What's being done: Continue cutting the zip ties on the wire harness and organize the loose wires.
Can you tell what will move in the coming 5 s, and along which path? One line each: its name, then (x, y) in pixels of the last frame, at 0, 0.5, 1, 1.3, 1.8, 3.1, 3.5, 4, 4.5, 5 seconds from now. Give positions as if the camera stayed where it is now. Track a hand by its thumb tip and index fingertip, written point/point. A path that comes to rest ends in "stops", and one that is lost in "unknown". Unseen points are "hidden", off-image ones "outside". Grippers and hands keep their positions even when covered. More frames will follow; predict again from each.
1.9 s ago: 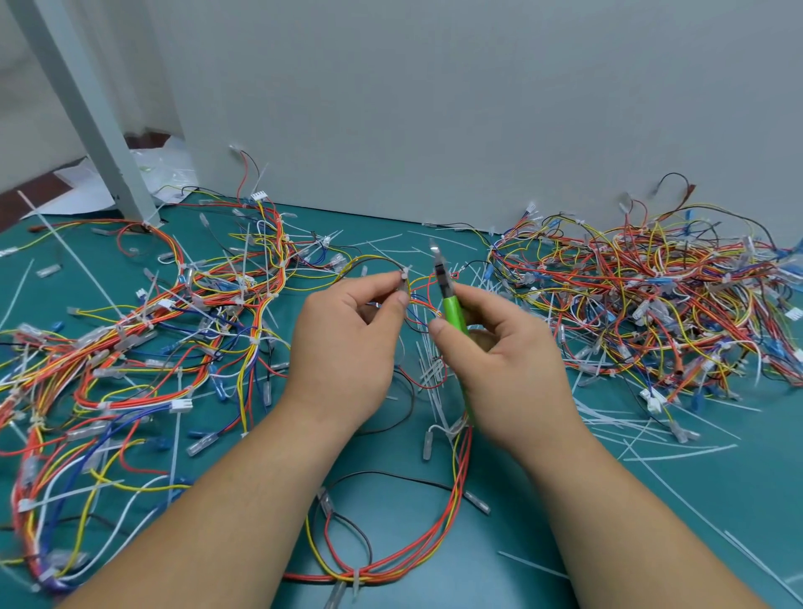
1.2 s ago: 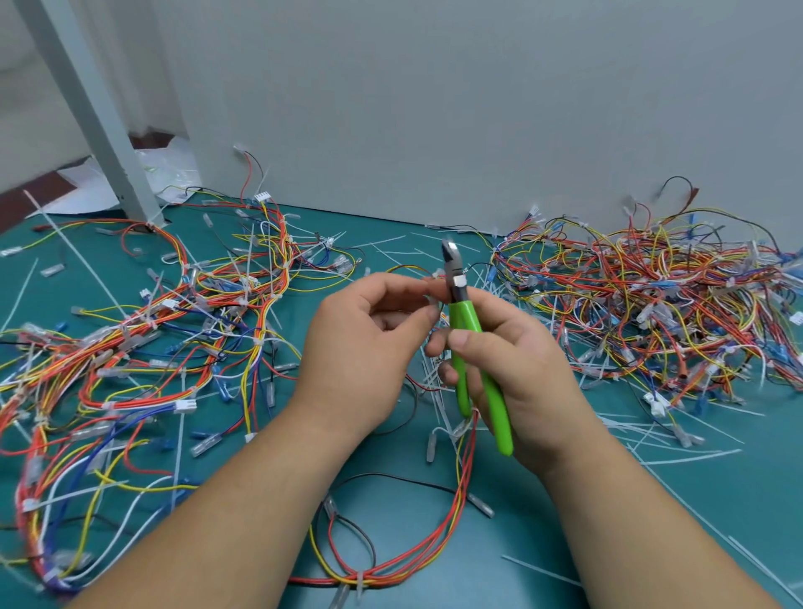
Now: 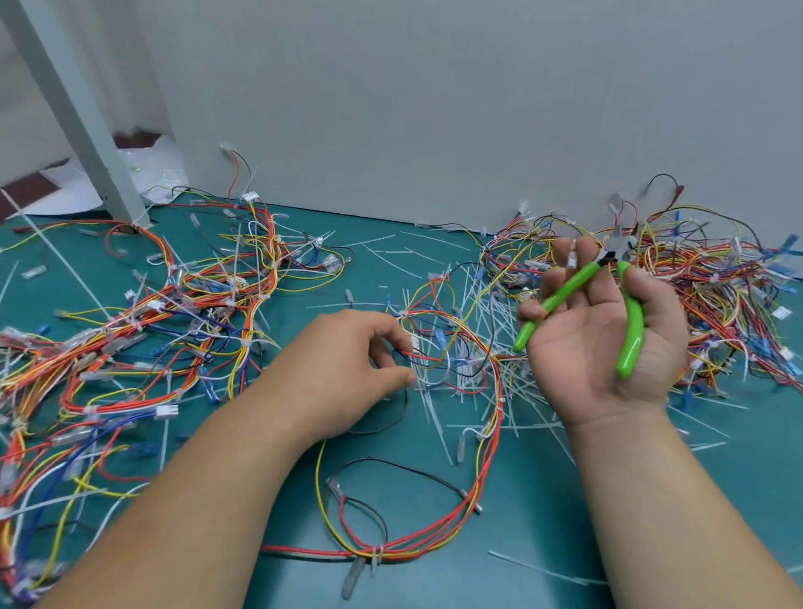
green-handled wire cutters: (605, 279) (507, 294) (502, 303) (549, 289) (505, 304) (532, 299) (584, 284) (596, 284) (591, 285) (546, 295)
multicolored wire harness: (497, 408) (483, 444) (493, 462) (501, 450) (502, 459) (512, 217) (518, 223) (492, 275) (463, 258) (408, 162)
left hand: (418, 374)/(410, 357) (395, 288)/(396, 285) (399, 309)/(426, 304) (367, 261)/(388, 270) (439, 294)/(421, 255) (383, 73)/(412, 79) (395, 252)/(401, 239) (440, 349)/(445, 324) (444, 246)/(461, 227) (391, 156)/(396, 123)
right hand: (614, 272)/(575, 244) (517, 314)/(465, 278) (512, 313)/(445, 268) (563, 296)/(489, 243) (523, 322)/(439, 269) (541, 311)/(460, 257) (602, 285)/(518, 224) (615, 287)/(538, 225) (608, 285)/(532, 229) (562, 313)/(472, 246)

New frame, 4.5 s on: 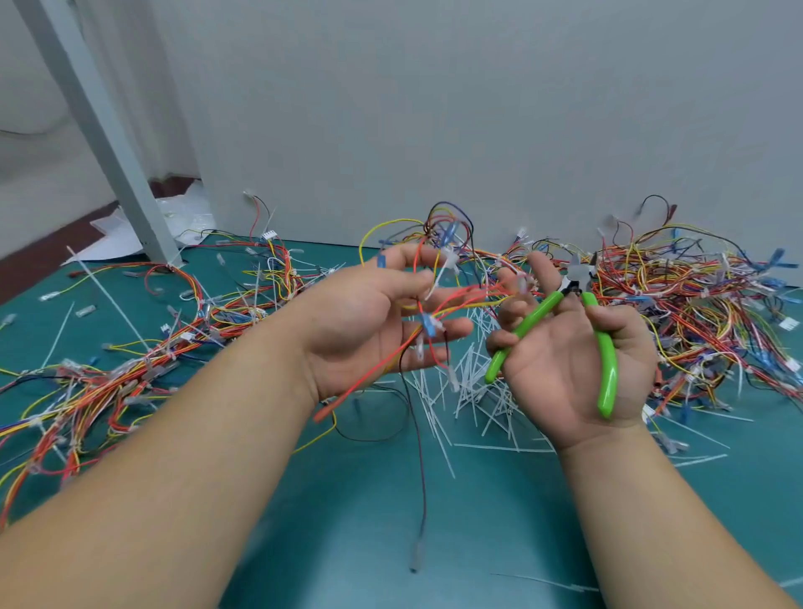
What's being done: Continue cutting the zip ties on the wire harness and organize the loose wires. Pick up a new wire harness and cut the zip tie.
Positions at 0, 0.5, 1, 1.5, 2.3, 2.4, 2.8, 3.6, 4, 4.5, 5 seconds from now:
green-handled wire cutters: (570, 305) (523, 317) (530, 313) (517, 321) (497, 383) (480, 369) (450, 363) (435, 372) (427, 368) (470, 339) (486, 337)
multicolored wire harness: (452, 286) (398, 207) (403, 228) (394, 206) (695, 281) (682, 294) hidden hidden hidden hidden hidden
multicolored wire harness: (286, 289) (286, 289) (286, 289) (286, 289) (286, 289) (286, 289) (286, 289) (199, 356) (146, 299) (279, 330) (442, 324)
left hand: (434, 276)/(447, 259) (384, 202)/(388, 175) (395, 223)/(401, 193) (389, 210)/(384, 177) (755, 238)/(676, 274) (693, 262)/(613, 291) (263, 238)/(253, 223) (299, 310)/(271, 312) (226, 195)/(230, 203) (371, 230)/(369, 246) (466, 351)/(452, 367)
right hand: (580, 306)/(516, 256) (534, 332)/(459, 275) (540, 327)/(473, 281) (520, 336)/(465, 291) (461, 337)/(441, 329) (462, 344)/(441, 341) (440, 372)/(409, 355) (419, 391)/(394, 370) (415, 383)/(388, 368) (466, 344)/(436, 316) (472, 341)/(432, 304)

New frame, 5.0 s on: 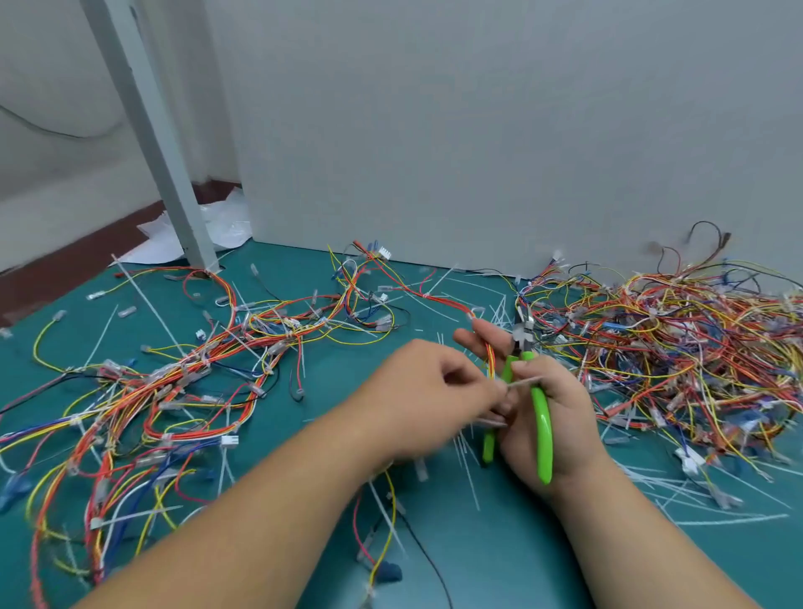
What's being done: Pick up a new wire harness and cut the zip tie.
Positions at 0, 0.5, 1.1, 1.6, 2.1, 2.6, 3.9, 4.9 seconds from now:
green-handled wire cutters: (523, 368) (475, 403) (516, 373) (486, 384) (459, 417) (513, 357) (484, 346) (531, 334)
multicolored wire harness: (492, 364) (439, 432) (450, 465) (471, 479) (453, 479) (468, 434) (507, 494) (505, 488)
left hand: (503, 382)/(486, 396) (377, 275)/(387, 282) (434, 276)/(441, 292) (436, 319)/(438, 313) (421, 299)/(425, 299) (399, 221)/(428, 234) (445, 263)/(465, 257) (423, 403)/(455, 383)
right hand: (509, 372)/(466, 328) (467, 424)/(407, 364) (499, 382)/(470, 328) (467, 407)/(439, 368) (444, 438)/(410, 403) (485, 368)/(472, 330) (447, 379)/(465, 339) (509, 359)/(490, 304)

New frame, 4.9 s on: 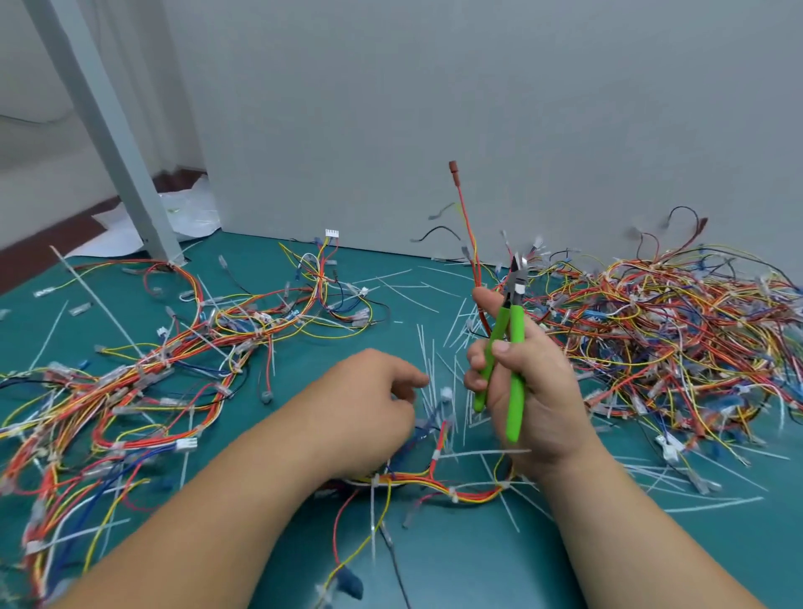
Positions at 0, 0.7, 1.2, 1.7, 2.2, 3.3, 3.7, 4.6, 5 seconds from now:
green-handled wire cutters: (511, 324) (481, 335) (442, 352) (449, 347) (444, 349) stops
multicolored wire harness: (483, 492) (456, 494) (422, 480) stops
left hand: (401, 399)/(434, 377) (426, 313)/(434, 310) (396, 302)/(413, 310) (407, 308)/(421, 312) stops
right hand: (488, 351)/(469, 294) (463, 373)/(443, 302) (419, 382)/(427, 343) (423, 379)/(430, 328) (420, 383)/(435, 313) (436, 378)/(446, 308) (438, 377)/(442, 312) (437, 377)/(433, 317) (438, 374)/(433, 319)

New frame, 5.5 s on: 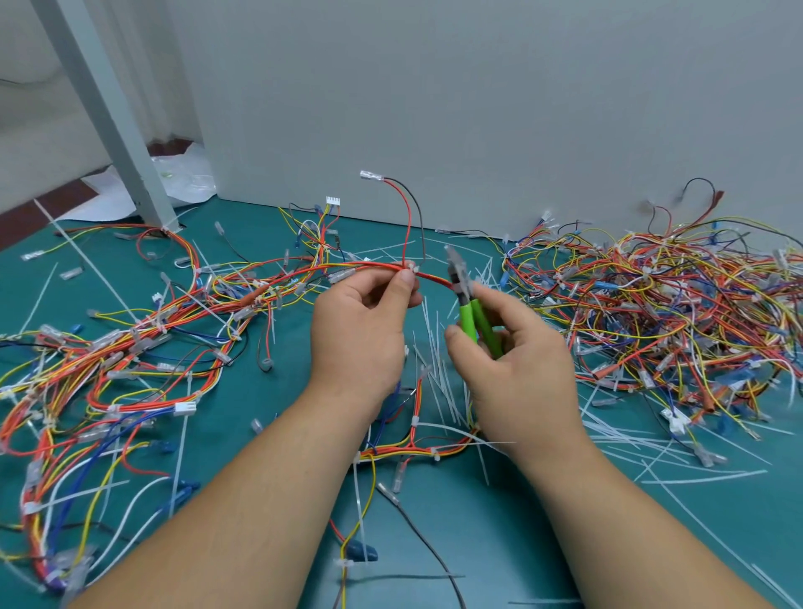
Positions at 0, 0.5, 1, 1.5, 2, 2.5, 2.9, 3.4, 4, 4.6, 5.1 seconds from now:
green-handled wire cutters: (469, 313) (491, 317) (487, 320) (459, 330) (454, 328) (451, 326) (451, 325) (456, 322) (442, 343) (486, 315) (507, 305)
multicolored wire harness: (433, 451) (455, 427) (435, 424) (433, 409) (435, 409) (439, 413) (439, 414) (444, 416) (426, 400) (452, 335) (477, 320)
left hand: (404, 268)/(417, 277) (368, 257)/(379, 255) (456, 310)/(461, 310) (419, 286)/(426, 285) (418, 285)/(431, 279) (423, 287)/(442, 276) (423, 290)/(439, 277) (428, 290)/(447, 279) (397, 276)/(400, 270) (445, 291)/(435, 251) (471, 331)/(469, 335)
right hand: (450, 330)/(454, 292) (464, 329)/(449, 291) (465, 340)/(450, 280) (431, 338)/(449, 277) (431, 331)/(441, 312) (432, 334)/(434, 307) (432, 333)/(433, 313) (436, 329)/(432, 312) (418, 358)/(425, 335) (466, 319)/(458, 291) (493, 298)/(478, 271)

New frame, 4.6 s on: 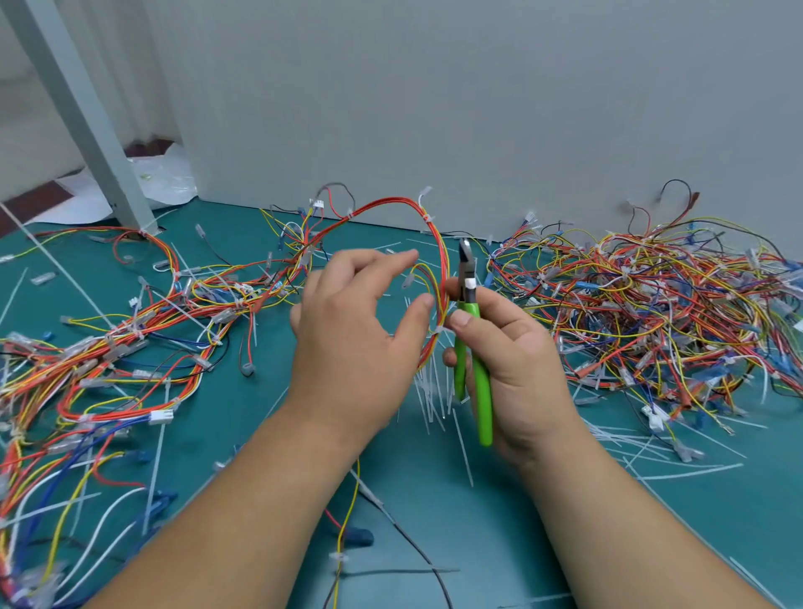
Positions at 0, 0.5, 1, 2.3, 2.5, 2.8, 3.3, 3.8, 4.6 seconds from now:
green-handled wire cutters: (468, 316) (489, 306) (498, 302) (439, 316) (437, 316) (434, 318) (437, 318) (439, 318) (453, 318)
multicolored wire harness: (434, 337) (459, 321) (455, 327) (400, 273) (399, 273) (404, 276) (409, 283) stops
left hand: (427, 293)/(416, 253) (453, 332)/(452, 337) (450, 350)/(450, 349) (396, 291)/(404, 264) (396, 288)/(407, 267) (401, 290)/(416, 271) (407, 296)/(423, 271) (407, 294)/(425, 281) (404, 295)/(411, 274)
right hand: (448, 320)/(440, 293) (474, 299)/(460, 272) (487, 294)/(478, 265) (414, 352)/(438, 289) (418, 356)/(434, 293) (414, 358)/(430, 290) (419, 349)/(439, 285) (423, 344)/(429, 291) (448, 345)/(404, 314)

